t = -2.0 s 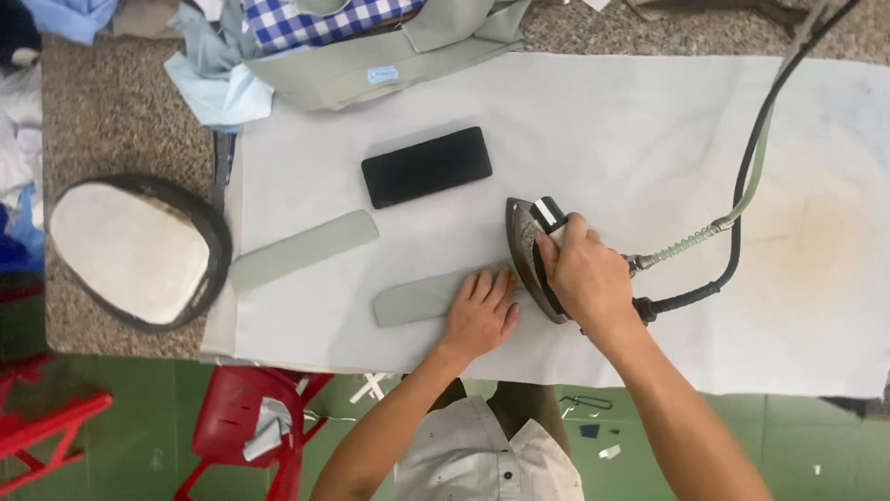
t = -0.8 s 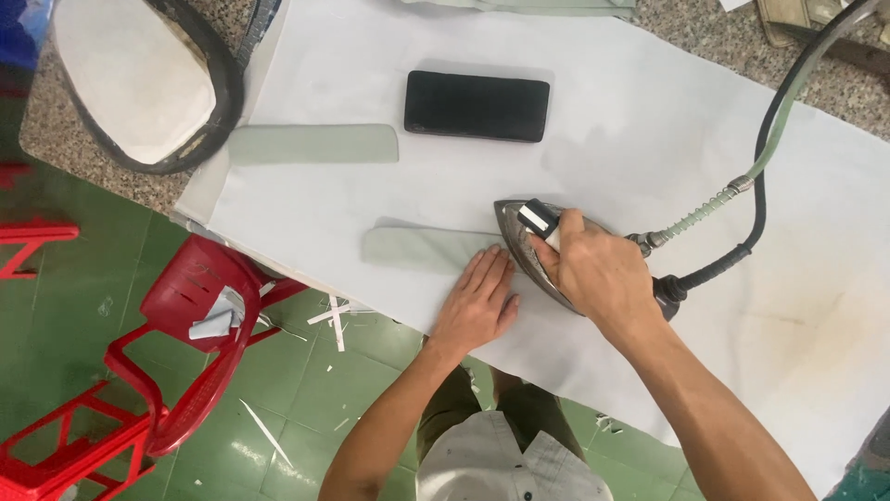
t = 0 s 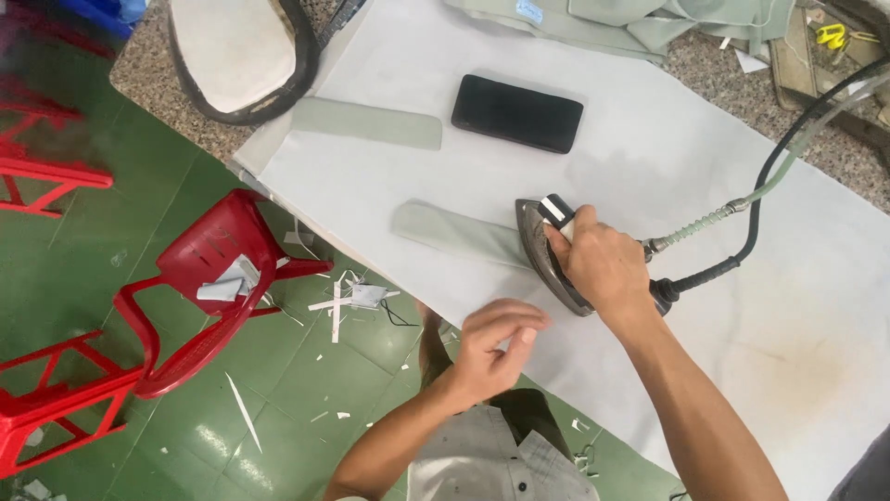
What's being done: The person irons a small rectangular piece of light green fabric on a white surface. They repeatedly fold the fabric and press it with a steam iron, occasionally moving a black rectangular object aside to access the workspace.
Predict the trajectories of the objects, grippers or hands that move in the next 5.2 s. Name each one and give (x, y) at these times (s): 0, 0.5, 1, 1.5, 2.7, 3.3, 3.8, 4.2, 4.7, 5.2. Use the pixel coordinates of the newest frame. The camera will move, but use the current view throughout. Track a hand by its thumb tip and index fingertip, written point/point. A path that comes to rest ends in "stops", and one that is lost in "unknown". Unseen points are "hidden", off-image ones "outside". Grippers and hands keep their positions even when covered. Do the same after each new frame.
steam iron: (578, 260) (582, 256) (570, 251) (557, 241) (578, 267) (705, 302) (685, 304) (690, 302) (695, 303) (619, 319)
black rectangular block: (516, 114) (516, 114) (516, 114) (516, 114) (526, 99) (532, 242) (542, 214) (560, 115) stops
light green fabric strip: (463, 234) (463, 234) (462, 236) (463, 236) (464, 244) (464, 244) (464, 244) (444, 235) (447, 239) (453, 241)
left hand: (524, 330)/(549, 326) (509, 322)/(526, 280) (450, 251)/(426, 210) (445, 247)/(423, 208) (526, 132)/(548, 88) (513, 263)/(558, 259) (526, 240)/(573, 227) (528, 289)/(546, 257) (523, 307)/(541, 269) (515, 302)/(530, 265)
right hand: (551, 231)/(584, 241) (554, 229)/(589, 232) (542, 236)/(575, 234) (521, 238)/(552, 228) (556, 233)/(578, 256) (672, 318)/(721, 308) (693, 262)/(736, 273) (705, 262)/(734, 270) (705, 264)/(738, 270) (629, 287)/(654, 293)

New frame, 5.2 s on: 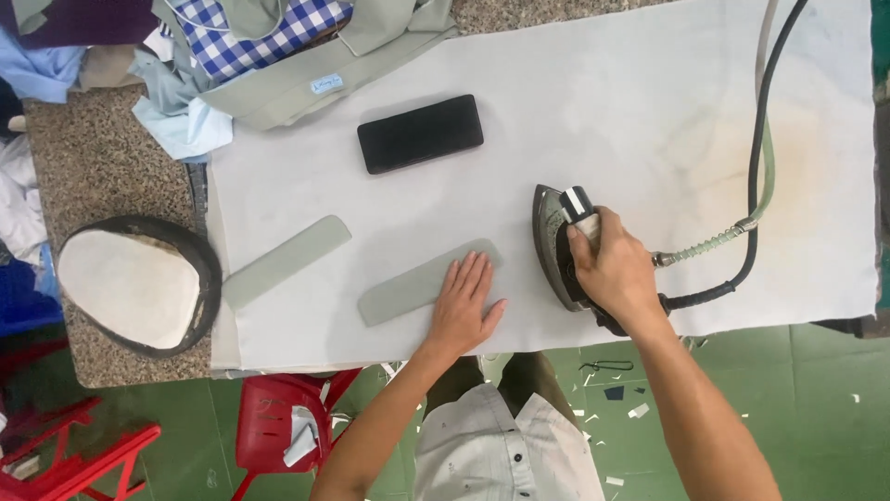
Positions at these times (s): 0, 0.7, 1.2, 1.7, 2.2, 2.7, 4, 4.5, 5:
steam iron: (587, 260) (547, 316) (553, 310) (554, 301) (556, 293) (556, 303) (556, 291) (557, 290) (582, 272)
left hand: (506, 301)/(493, 264) (492, 295)/(490, 262) (501, 295)/(493, 252) (499, 292)/(493, 252) (499, 290)/(491, 254) (486, 273)/(489, 255) (482, 265)/(487, 262) stops
right hand: (572, 233)/(598, 216) (523, 300)/(552, 287) (525, 301)/(556, 290) (526, 294)/(555, 281) (529, 288)/(556, 272) (527, 294)/(559, 283) (528, 289)/(556, 278) (524, 285)/(554, 278) (554, 244)/(587, 247)

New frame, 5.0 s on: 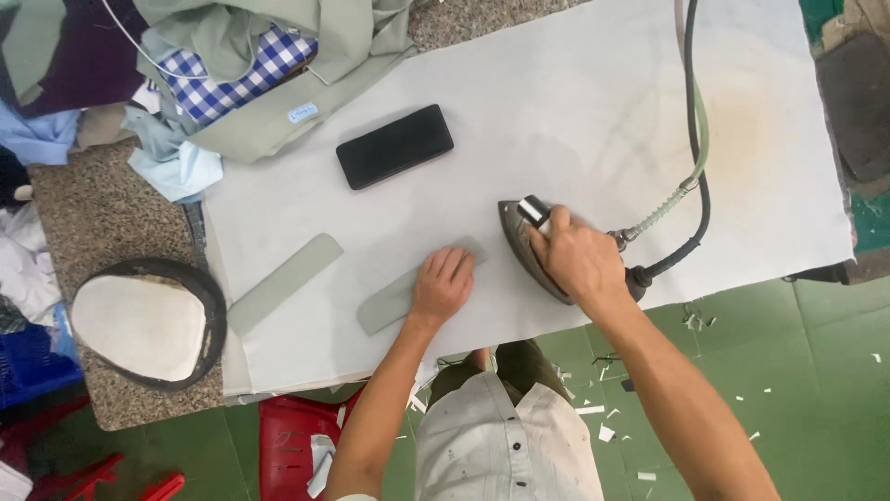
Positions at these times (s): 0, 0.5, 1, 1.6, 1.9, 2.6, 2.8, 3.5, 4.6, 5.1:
steam iron: (559, 253) (585, 166) (590, 157) (590, 157) (590, 157) (590, 157) (590, 157) (590, 157) (590, 157) (594, 146)
light green fabric strip: (417, 287) (418, 285) (433, 233) (438, 336) (434, 317) (447, 336) (448, 315) (446, 307) (468, 265) (453, 276)
left hand: (467, 266)/(473, 256) (459, 263)/(435, 244) (439, 248)/(431, 264) (433, 322)/(443, 305) (429, 329)/(433, 314) (422, 322)/(433, 319) (422, 269)/(423, 288) (426, 285)/(419, 291) (432, 300)/(429, 250) (467, 209)/(468, 225)
right hand: (529, 230)/(560, 230) (561, 128)/(590, 131) (473, 266)/(476, 231) (451, 311)/(441, 315) (433, 326)/(437, 343) (416, 348)/(409, 337) (434, 299)/(424, 316) (425, 303)/(422, 299) (482, 279)/(482, 240) (586, 149)/(608, 106)

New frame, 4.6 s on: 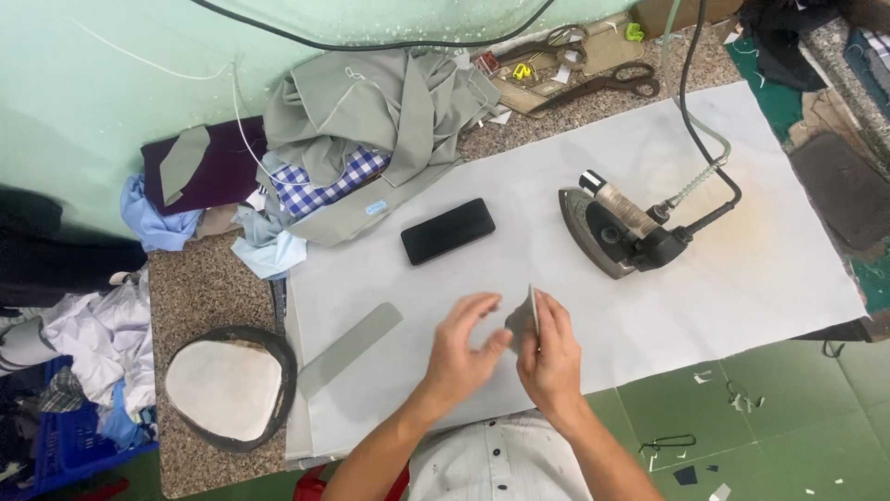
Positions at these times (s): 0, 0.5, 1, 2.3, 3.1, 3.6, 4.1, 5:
steam iron: (615, 228) (617, 223) (615, 250) (591, 204) stops
light green fabric strip: (523, 320) (506, 334) (536, 295) (537, 302) stops
left hand: (508, 335)/(499, 300) (518, 275)/(519, 288) (489, 278)/(490, 259) (554, 300)/(558, 264) (542, 271)/(557, 257) (542, 275)/(555, 257) (544, 301)/(555, 279) (542, 307)/(558, 288)
right hand: (538, 329)/(537, 295) (610, 226)/(624, 194) (603, 226)/(621, 219) (592, 175)/(610, 171) (531, 335)/(543, 345) (524, 338)/(526, 348) (528, 347)/(528, 356) (529, 346)/(526, 359)

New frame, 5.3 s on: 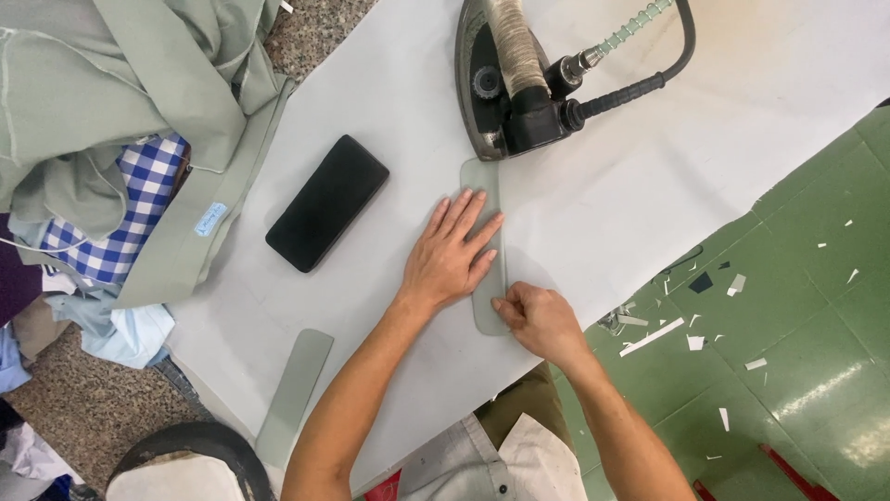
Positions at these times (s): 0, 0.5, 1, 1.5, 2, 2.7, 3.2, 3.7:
steam iron: (509, 75) (509, 75) (503, 73) (502, 147) (512, 144) stops
left hand: (496, 249)/(507, 215) (495, 252)/(506, 217) (493, 281)/(497, 250) (496, 282)/(501, 251) (482, 283)/(486, 250) (484, 286)/(488, 253) (487, 287)/(500, 262) (485, 287)/(499, 264)
right hand: (498, 306)/(508, 314) (500, 307)/(510, 313) (494, 53)/outside (492, 140)/(503, 91) (519, 315)/(521, 312) (503, 317)/(503, 324) (502, 316)/(507, 321) (505, 316)/(510, 341)

